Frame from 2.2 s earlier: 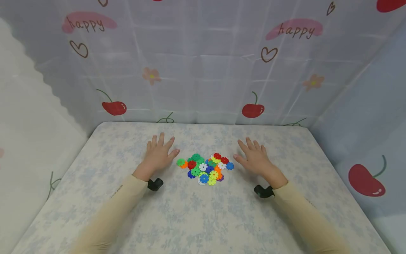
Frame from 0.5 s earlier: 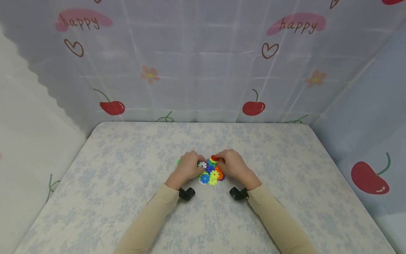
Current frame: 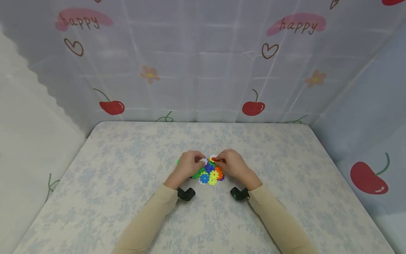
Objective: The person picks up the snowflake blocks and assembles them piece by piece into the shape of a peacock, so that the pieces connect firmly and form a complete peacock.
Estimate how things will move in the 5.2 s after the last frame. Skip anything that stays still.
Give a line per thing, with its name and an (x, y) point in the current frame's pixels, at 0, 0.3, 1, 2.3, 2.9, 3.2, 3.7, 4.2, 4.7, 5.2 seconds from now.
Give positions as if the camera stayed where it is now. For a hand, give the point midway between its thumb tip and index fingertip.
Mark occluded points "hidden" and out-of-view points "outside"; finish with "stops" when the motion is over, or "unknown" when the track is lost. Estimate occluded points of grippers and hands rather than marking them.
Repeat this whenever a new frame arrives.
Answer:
white snowflake block: (204, 162) (204, 155) (204, 150) (206, 148) (203, 144) (202, 144) (205, 145) (212, 153) (214, 158) (212, 159)
red snowflake block: (215, 159) (213, 160) (214, 150) (214, 149) (210, 147) (209, 144) (200, 139) (210, 144) (214, 149) (214, 150)
yellow snowflake block: (216, 163) (216, 163) (216, 163) (216, 163) (215, 164) (215, 165) (218, 158) (220, 148) (218, 152) (217, 154)
left hand: (207, 161) (206, 155) (206, 150) (208, 151) (204, 147) (202, 144) (204, 145) (211, 152) (212, 155) (211, 156)
right hand: (216, 162) (217, 162) (219, 151) (218, 151) (213, 166) (214, 168) (221, 156) (223, 147) (221, 151) (221, 154)

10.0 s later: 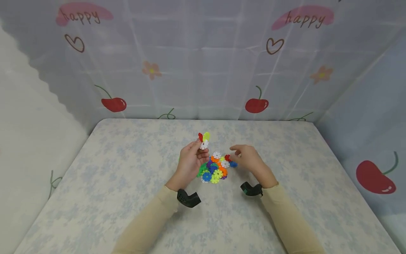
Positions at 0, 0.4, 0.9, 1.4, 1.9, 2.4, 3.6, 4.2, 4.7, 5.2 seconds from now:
white snowflake block: (204, 145) (208, 141) (219, 154) (218, 154) (216, 155) (216, 154) (211, 146) (216, 151) (216, 151) (212, 148)
red snowflake block: (200, 137) (199, 140) (212, 147) (212, 147) (210, 146) (209, 146) (202, 142) (207, 146) (207, 146) (203, 144)
yellow snowflake block: (207, 136) (203, 134) (217, 145) (218, 144) (217, 146) (215, 145) (206, 138) (212, 142) (212, 143) (207, 139)
red snowflake block: (228, 158) (230, 158) (225, 146) (225, 147) (222, 149) (220, 148) (213, 138) (219, 143) (219, 143) (214, 139)
white snowflake block: (225, 164) (225, 164) (225, 164) (225, 164) (225, 164) (225, 164) (226, 150) (222, 146) (221, 147) (218, 144)
left hand: (205, 142) (208, 144) (218, 156) (216, 155) (215, 155) (214, 154) (212, 148) (218, 155) (219, 155) (216, 152)
right hand: (230, 153) (229, 160) (228, 146) (229, 148) (226, 149) (223, 149) (228, 153) (227, 149) (225, 149) (230, 163)

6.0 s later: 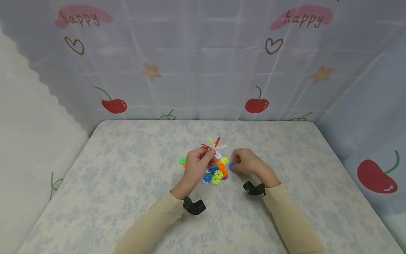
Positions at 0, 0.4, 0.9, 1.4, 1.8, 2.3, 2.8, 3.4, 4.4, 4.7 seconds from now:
white snowflake block: (214, 150) (214, 150) (212, 148) (213, 148) (213, 150) (213, 149) (215, 148) (215, 148) (222, 146) (221, 146)
red snowflake block: (206, 146) (206, 146) (203, 144) (203, 146) (204, 147) (204, 146) (207, 148) (206, 148) (214, 147) (214, 148)
white snowflake block: (221, 147) (221, 147) (219, 144) (217, 140) (220, 144) (220, 144) (221, 141) (219, 139) (227, 137) (226, 137)
light blue snowflake block: (232, 165) (228, 151) (229, 145) (222, 147) (221, 150) (218, 148) (221, 145) (222, 145) (229, 141) (229, 141)
left hand: (218, 155) (217, 155) (216, 152) (216, 151) (217, 154) (217, 154) (210, 144) (212, 145) (186, 161) (185, 158)
right hand: (234, 164) (227, 148) (229, 143) (224, 150) (222, 152) (221, 151) (224, 147) (222, 146) (226, 146) (226, 146)

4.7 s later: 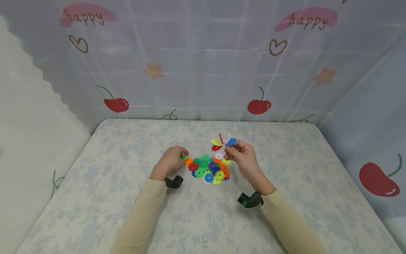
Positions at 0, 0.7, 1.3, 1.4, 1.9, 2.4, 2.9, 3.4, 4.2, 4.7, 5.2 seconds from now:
white snowflake block: (224, 147) (225, 147) (224, 147) (224, 147) (222, 148) (218, 151) (208, 146) (203, 144) (208, 146) (208, 147) (199, 145)
red snowflake block: (216, 148) (217, 146) (216, 147) (216, 148) (215, 148) (209, 149) (199, 143) (196, 140) (200, 141) (200, 142) (194, 139)
yellow snowflake block: (216, 143) (218, 141) (216, 142) (217, 143) (216, 142) (212, 144) (203, 139) (199, 135) (205, 137) (204, 138) (197, 136)
red snowflake block: (221, 138) (224, 137) (222, 138) (223, 139) (222, 139) (219, 142) (210, 138) (206, 136) (211, 139) (212, 139) (204, 138)
white snowflake block: (228, 138) (230, 137) (229, 138) (230, 139) (229, 140) (225, 144) (215, 142) (211, 141) (216, 143) (216, 144) (207, 143)
light blue snowflake block: (232, 142) (234, 143) (233, 144) (233, 145) (232, 145) (227, 149) (215, 148) (211, 146) (215, 148) (215, 149) (206, 148)
light green snowflake block: (185, 157) (202, 145) (206, 148) (207, 148) (207, 146) (201, 147) (192, 140) (189, 136) (194, 136) (193, 138) (189, 134)
yellow snowflake block: (219, 175) (219, 175) (219, 175) (219, 175) (219, 175) (219, 175) (219, 175) (220, 175) (225, 150) (222, 149) (212, 152)
left hand: (187, 158) (203, 145) (209, 149) (209, 149) (210, 148) (218, 151) (210, 146) (206, 144) (211, 146) (210, 148) (202, 144)
right hand: (228, 147) (227, 147) (226, 148) (225, 148) (224, 148) (220, 151) (218, 166) (224, 176) (226, 155) (223, 155) (220, 161)

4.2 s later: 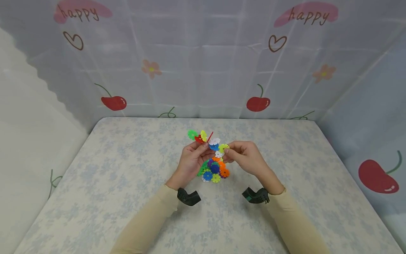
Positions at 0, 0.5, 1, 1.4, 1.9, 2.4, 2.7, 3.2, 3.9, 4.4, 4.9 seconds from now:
white snowflake block: (207, 145) (207, 146) (198, 143) (201, 142) (203, 143) (207, 144) stops
light blue snowflake block: (214, 147) (214, 148) (205, 147) (206, 147) (207, 149) (211, 150) stops
yellow snowflake block: (224, 148) (221, 148) (211, 151) (212, 153) (212, 154) (216, 155) (219, 155) stops
dark blue snowflake block: (215, 169) (215, 169) (215, 169) (215, 168) (217, 169) (227, 145) (226, 146) (227, 144) (223, 146) stops
left hand: (209, 145) (209, 146) (201, 143) (203, 143) (204, 144) (208, 145) (210, 147) (210, 147) (209, 147) (210, 149) (211, 149)
right hand: (225, 153) (222, 154) (219, 159) (216, 170) (221, 171) (230, 145) (230, 146) (230, 145) (226, 147) stops

